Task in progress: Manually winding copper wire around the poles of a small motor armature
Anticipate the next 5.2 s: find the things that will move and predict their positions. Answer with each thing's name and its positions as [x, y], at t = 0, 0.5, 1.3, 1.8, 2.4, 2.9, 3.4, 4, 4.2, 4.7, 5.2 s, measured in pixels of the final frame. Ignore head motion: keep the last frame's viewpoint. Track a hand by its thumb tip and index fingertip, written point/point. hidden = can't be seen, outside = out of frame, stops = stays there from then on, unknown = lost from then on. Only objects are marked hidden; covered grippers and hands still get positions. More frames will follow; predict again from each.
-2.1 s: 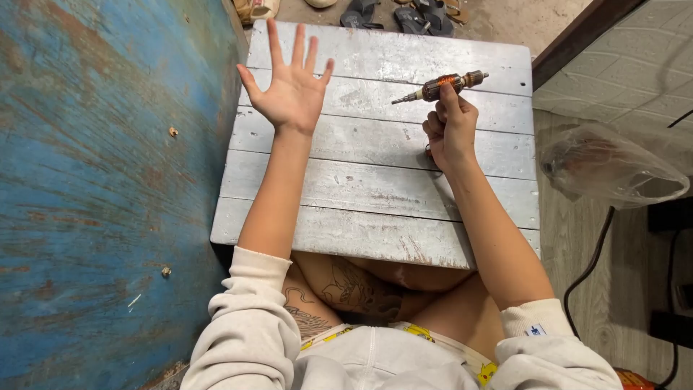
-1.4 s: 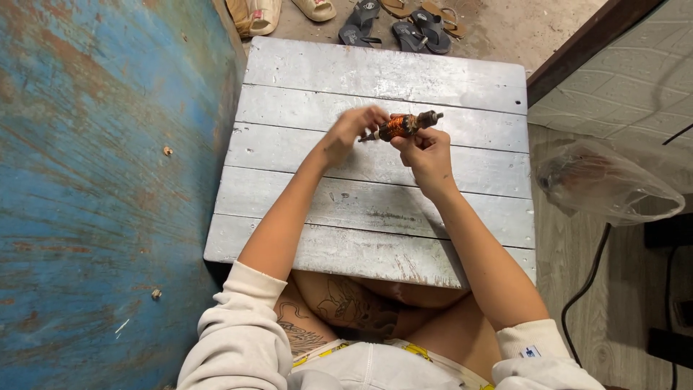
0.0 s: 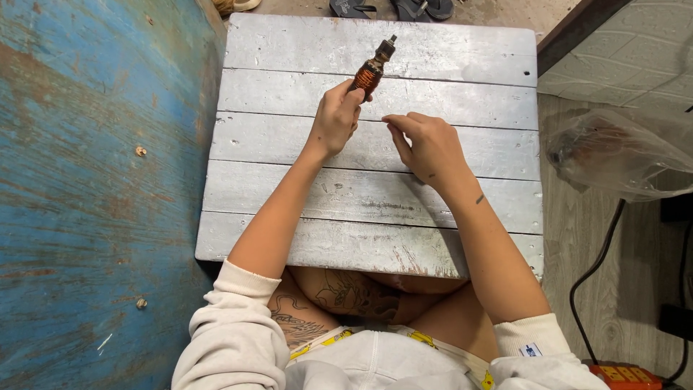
copper-wound motor armature with shaft: [368, 78] [390, 121] [367, 97] [382, 129] [376, 109] [386, 103] [385, 96] [379, 84] [378, 84] [400, 89] [404, 104]
left hand: [359, 88]/[369, 102] [385, 135]/[371, 120] [365, 113]/[368, 100] [373, 135]/[361, 127] [376, 122]/[376, 114] [382, 114]/[385, 104] [379, 107]/[392, 103] [385, 107]/[375, 76] [386, 107]/[372, 72] [379, 107]/[394, 83] [388, 112]/[412, 86]
right hand: [393, 123]/[387, 119] [412, 108]/[399, 119] [377, 143]/[366, 141] [398, 121]/[396, 119] [393, 124]/[390, 132] [380, 136]/[375, 130] [386, 136]/[380, 130] [401, 119]/[402, 128] [406, 113]/[399, 133] [409, 105]/[383, 104] [419, 98]/[378, 110]

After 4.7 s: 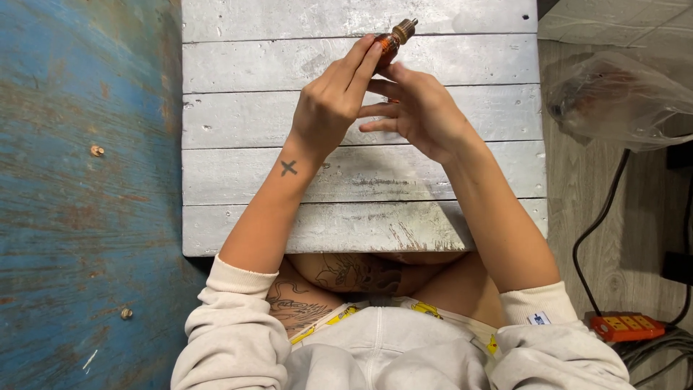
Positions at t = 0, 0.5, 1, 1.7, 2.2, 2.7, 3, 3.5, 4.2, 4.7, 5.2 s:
copper-wound motor armature with shaft: [384, 49] [390, 67] [392, 78] [397, 80] [418, 73] [394, 128] [376, 151] [383, 146] [385, 116] [396, 93] [409, 72]
left hand: [363, 72]/[377, 42] [373, 78]/[398, 44] [387, 94]/[403, 54] [369, 90]/[380, 56] [375, 86]/[366, 105] [377, 102]/[344, 115] [365, 93]/[355, 89] [357, 91]/[350, 95] [360, 88]/[347, 90] [362, 99]/[358, 100] [373, 97]/[384, 89]
right hand: [396, 69]/[366, 70] [407, 58]/[361, 76] [410, 57]/[374, 66] [407, 65]/[380, 94] [464, 38]/[395, 68] [382, 137]/[387, 97] [366, 165]/[378, 125] [376, 160]/[387, 129] [378, 131]/[392, 101] [391, 111]/[400, 82] [386, 84]/[406, 52]

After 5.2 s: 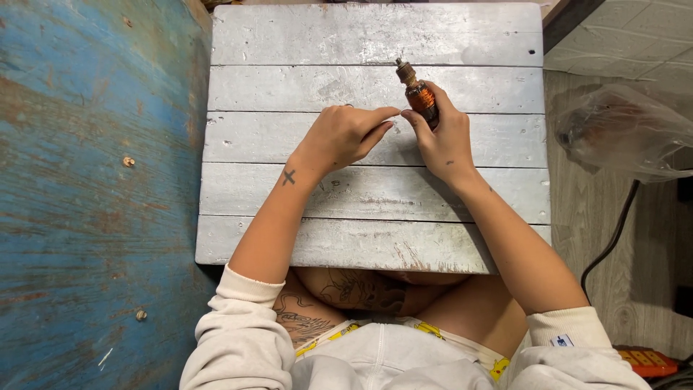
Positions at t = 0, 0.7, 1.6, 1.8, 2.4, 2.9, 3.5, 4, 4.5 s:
copper-wound motor armature with shaft: [420, 99] [424, 118] [390, 162] [397, 151] [431, 101] [417, 107] [396, 127] [397, 131] [414, 121]
left hand: [385, 121]/[396, 114] [397, 122]/[402, 130] [388, 126]/[376, 125] [390, 126]/[378, 129] [390, 122]/[385, 119] [382, 105]/[388, 102] [375, 101]/[383, 101] [362, 90]/[372, 94] [350, 83]/[360, 87]
right hand: [398, 109]/[418, 80] [411, 124]/[412, 132] [398, 173]/[390, 108] [404, 162]/[399, 96] [425, 109]/[437, 90] [422, 115]/[424, 84] [408, 138]/[396, 106] [398, 139]/[392, 112] [403, 130]/[407, 103]

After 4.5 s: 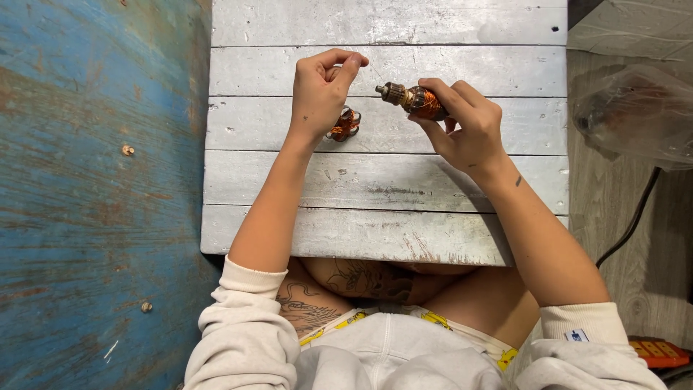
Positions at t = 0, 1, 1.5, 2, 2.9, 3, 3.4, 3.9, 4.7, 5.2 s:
copper-wound motor armature with shaft: [426, 103] [461, 69] [454, 73] [396, 170] [397, 155] [400, 152] [414, 131] [443, 90] [438, 122] [418, 157]
left hand: [358, 61]/[369, 66] [374, 82]/[377, 92] [385, 100]/[386, 107] [391, 131]/[392, 132] [403, 114]/[394, 115] [405, 112]/[398, 115] [414, 117]/[394, 128] [412, 115]/[415, 117] [410, 128]/[410, 134] [411, 130]/[402, 130]
right hand: [413, 113]/[418, 83] [444, 87]/[453, 48] [443, 90]/[440, 80] [400, 186]/[376, 163] [402, 168]/[399, 88] [404, 164]/[402, 86] [409, 145]/[410, 119] [432, 103]/[440, 91] [438, 145]/[456, 33] [416, 173]/[412, 80]

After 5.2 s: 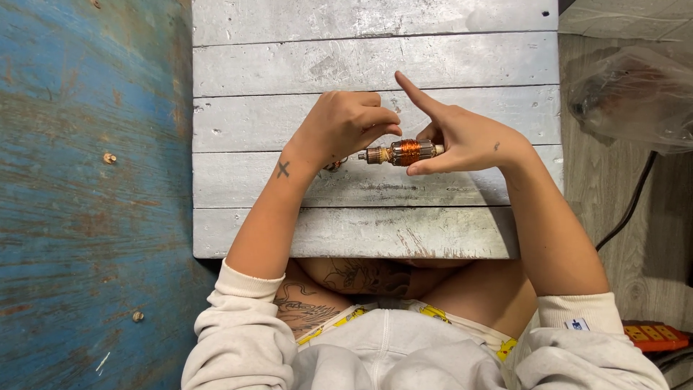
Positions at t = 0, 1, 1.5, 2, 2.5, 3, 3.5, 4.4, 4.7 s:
copper-wound motor armature with shaft: [407, 153] [411, 94] [429, 77] [445, 75] [431, 85] [417, 88] [403, 85] [386, 95] [382, 91]
left hand: [399, 124]/[390, 125] [390, 96]/[393, 90] [398, 89]/[398, 96] [398, 98]/[402, 97] [386, 91]/[392, 58] [411, 120]/[401, 72] [418, 122]/[392, 61] [405, 118]/[390, 81] [387, 120]/[391, 82]
right hand: [405, 170]/[397, 73] [403, 109]/[403, 77] [412, 92]/[421, 56] [457, 89]/[427, 56] [424, 103]/[413, 79] [405, 109]/[410, 63] [396, 103]/[402, 60] [405, 102]/[393, 71] [404, 99]/[394, 80]

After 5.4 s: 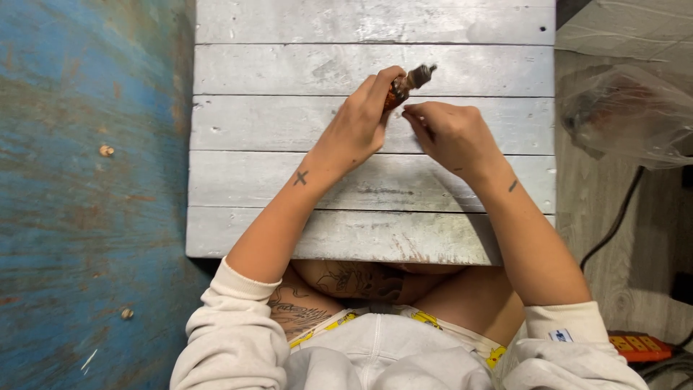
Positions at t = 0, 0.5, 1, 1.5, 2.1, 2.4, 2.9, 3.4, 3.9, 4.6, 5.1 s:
copper-wound motor armature with shaft: [394, 92] [374, 86] [364, 80] [370, 82] [419, 127] [406, 109] [386, 96] [406, 117] [416, 133] [376, 79] [349, 56]
left hand: [379, 115]/[401, 70] [385, 102]/[386, 62] [363, 96]/[373, 56] [350, 100]/[359, 58] [407, 111]/[426, 95] [406, 100]/[414, 76] [364, 100]/[383, 64] [398, 101]/[431, 80] [411, 122]/[440, 109] [393, 94]/[391, 54] [371, 67]/[357, 28]
right hand: [413, 118]/[410, 116] [408, 115]/[400, 103] [409, 118]/[404, 108] [403, 119]/[393, 112] [436, 99]/[434, 94] [425, 115]/[407, 110] [411, 120]/[407, 117] [426, 107]/[428, 107] [431, 105]/[419, 107] [413, 105]/[400, 94] [431, 108]/[416, 91]

